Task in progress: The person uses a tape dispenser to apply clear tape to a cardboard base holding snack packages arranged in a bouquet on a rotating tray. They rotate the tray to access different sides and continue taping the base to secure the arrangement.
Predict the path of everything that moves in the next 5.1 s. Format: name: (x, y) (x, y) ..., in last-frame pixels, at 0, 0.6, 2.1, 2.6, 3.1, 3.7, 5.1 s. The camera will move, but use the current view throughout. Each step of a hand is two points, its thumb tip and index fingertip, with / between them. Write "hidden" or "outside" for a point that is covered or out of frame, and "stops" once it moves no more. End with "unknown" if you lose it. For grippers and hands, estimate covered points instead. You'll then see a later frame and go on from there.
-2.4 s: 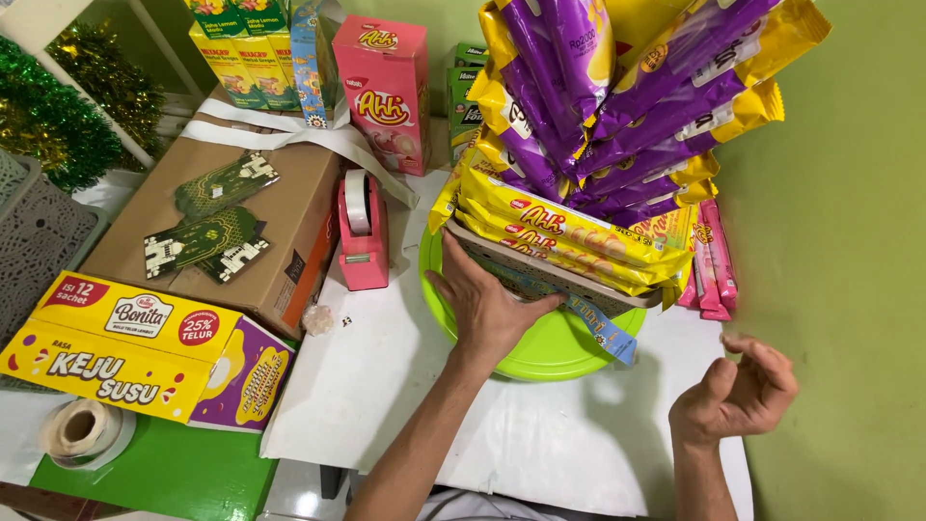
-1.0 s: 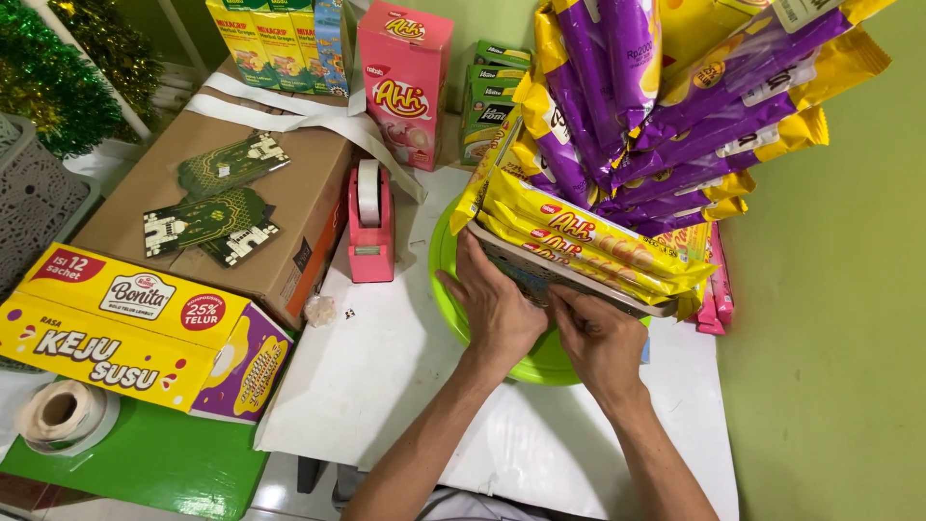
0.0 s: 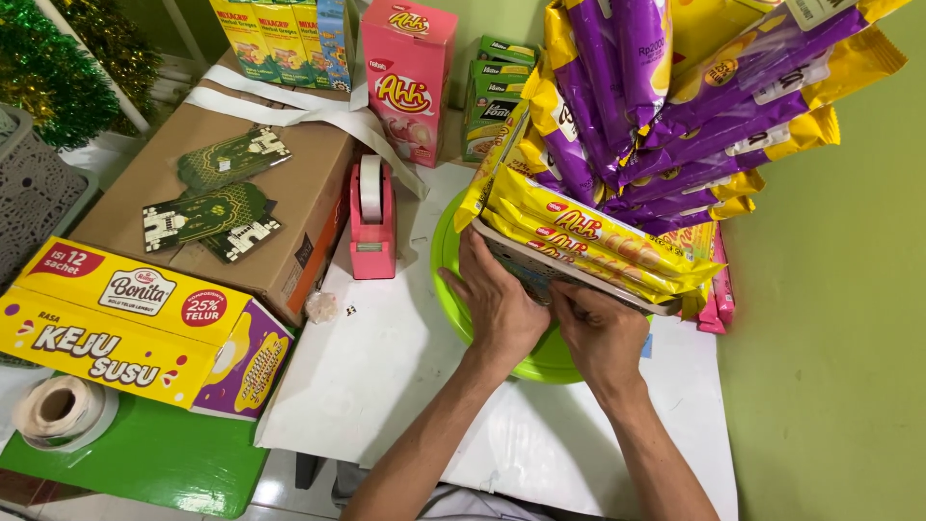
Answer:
green rotating tray: (544, 344) (544, 344) (544, 344) (552, 336) (543, 329) (551, 330) (559, 330)
blue printed ribbon strip: (538, 281) (537, 281) (568, 296) (576, 297) (568, 296) stops
left hand: (555, 289)/(475, 230) (519, 297)/(475, 229) (582, 300)/(472, 233) (586, 309)/(473, 227) (516, 299)/(449, 221) (524, 297)/(456, 215) (535, 287)/(456, 212)
right hand: (556, 289)/(554, 289) (556, 287)/(559, 295) (621, 343)/(625, 380) (639, 328)/(638, 329) (639, 326)/(643, 321) (641, 319)/(645, 318) (642, 313)/(645, 320)

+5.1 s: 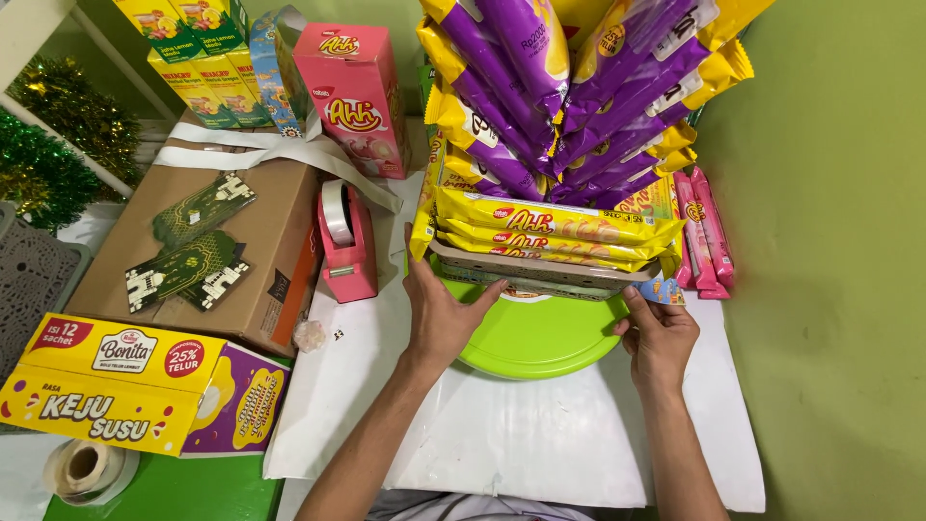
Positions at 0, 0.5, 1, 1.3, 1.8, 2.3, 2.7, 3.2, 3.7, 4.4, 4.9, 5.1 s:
left hand: (501, 284)/(408, 224) (501, 280)/(405, 223) (502, 277)/(405, 219) (499, 277)/(405, 220) (501, 292)/(411, 240) (513, 295)/(423, 235) (533, 295)/(425, 236) (533, 290)/(428, 240) (531, 288)/(425, 238) (529, 280)/(423, 236) (513, 277)/(424, 236) (515, 283)/(416, 231)
right hand: (626, 291)/(632, 297) (628, 291)/(634, 296) (630, 282)/(644, 287) (634, 281)/(647, 285) (616, 314)/(637, 280) (607, 316)/(634, 281) (605, 312)/(635, 280) (605, 309)/(636, 280) (606, 310)/(636, 281) (604, 312)/(634, 282) (606, 314)/(638, 281) (608, 314)/(650, 277)

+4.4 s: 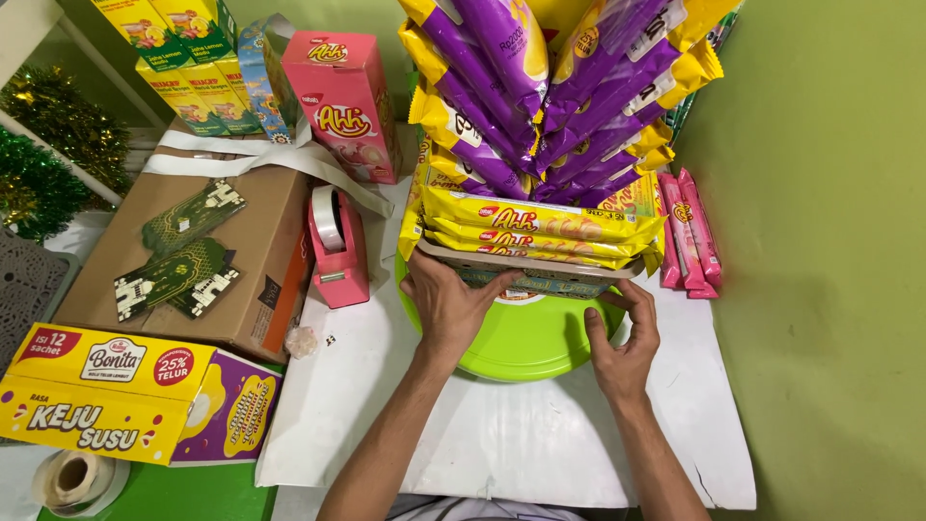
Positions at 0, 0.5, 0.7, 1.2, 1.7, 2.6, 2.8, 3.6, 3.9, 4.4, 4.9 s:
left hand: (516, 281)/(410, 239) (501, 279)/(412, 239) (502, 284)/(404, 234) (511, 289)/(412, 240) (510, 289)/(413, 246) (510, 288)/(426, 248) (513, 288)/(431, 252) (511, 291)/(421, 247) (511, 288)/(425, 247) (512, 286)/(425, 248) (512, 286)/(431, 253)
right hand: (591, 311)/(620, 281) (593, 313)/(623, 280) (594, 313)/(635, 275) (571, 305)/(657, 269) (549, 294)/(643, 245) (519, 278)/(639, 238) (527, 278)/(633, 238) (520, 276)/(666, 245) (517, 276)/(647, 246) (532, 276)/(627, 249) (526, 276)/(643, 250)

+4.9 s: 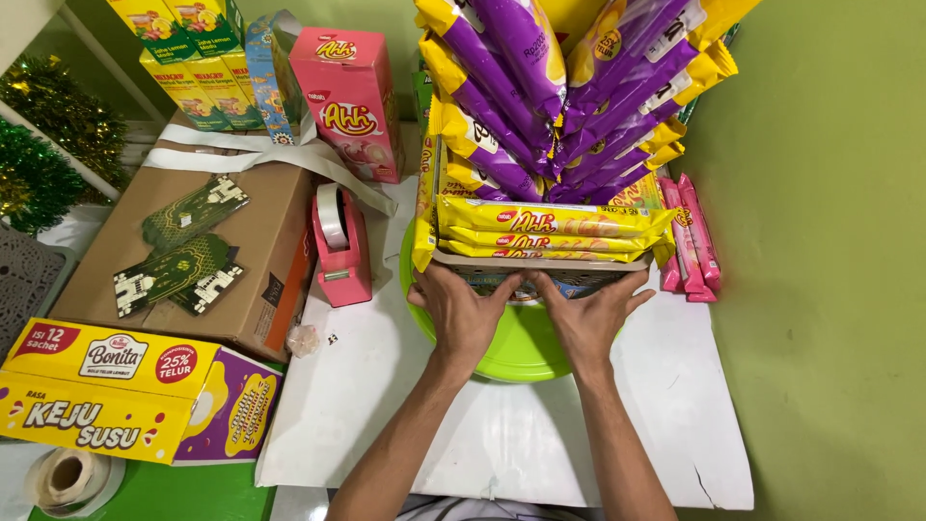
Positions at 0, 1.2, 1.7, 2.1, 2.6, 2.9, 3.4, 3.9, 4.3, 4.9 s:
right hand: (532, 277)/(648, 252) (542, 288)/(623, 257) (534, 281)/(623, 259) (530, 280)/(645, 250) (534, 280)/(646, 252) (521, 275)/(646, 249) (525, 281)/(651, 249) (528, 282)/(644, 248) (540, 282)/(636, 249) (529, 284)/(644, 247)

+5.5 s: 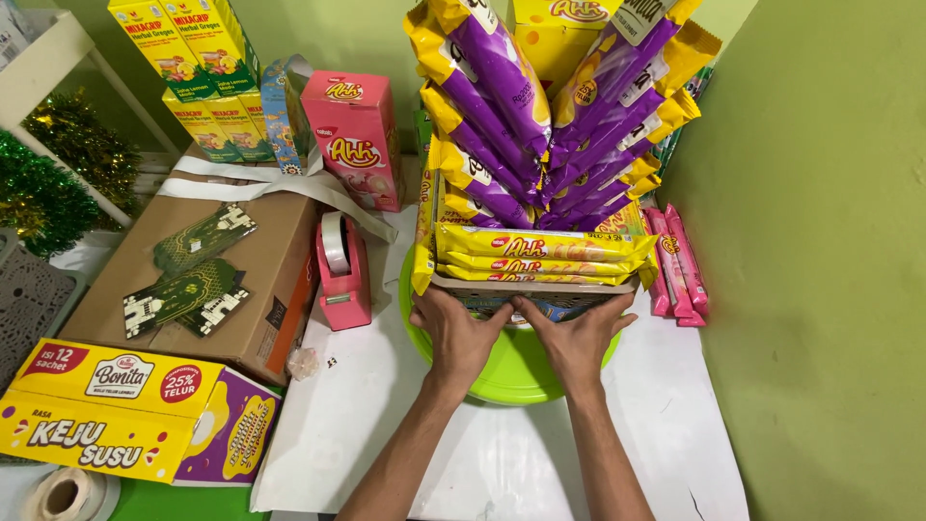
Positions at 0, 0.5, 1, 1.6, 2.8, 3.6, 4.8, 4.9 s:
right hand: (515, 301)/(636, 273) (531, 310)/(632, 276) (525, 307)/(629, 276) (523, 301)/(629, 276) (532, 300)/(616, 285) (516, 305)/(635, 277) (531, 299)/(635, 279) (534, 302)/(635, 283)

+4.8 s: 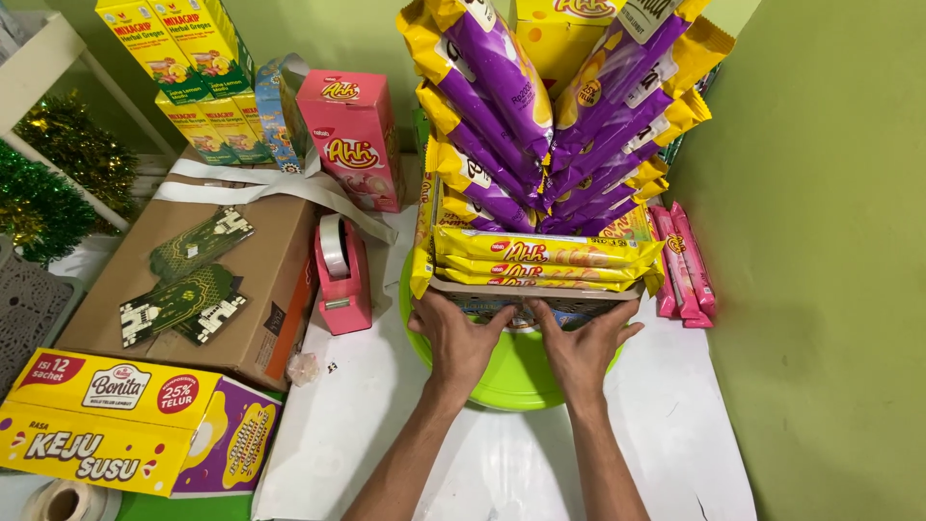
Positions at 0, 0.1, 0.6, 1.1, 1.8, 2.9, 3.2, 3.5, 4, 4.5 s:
left hand: (511, 317)/(434, 278) (509, 317)/(431, 277) (508, 317)/(432, 277) (510, 316)/(429, 277) (511, 316)/(434, 279) (486, 315)/(401, 247) (484, 308)/(401, 244) (500, 317)/(422, 257) (512, 309)/(424, 268) (511, 308)/(427, 269)
right hand: (532, 304)/(639, 282) (535, 307)/(639, 286) (524, 306)/(638, 282) (519, 309)/(638, 283) (535, 316)/(636, 283) (582, 321)/(643, 286) (569, 322)/(644, 295) (541, 313)/(632, 289) (527, 306)/(624, 291) (530, 306)/(612, 296)

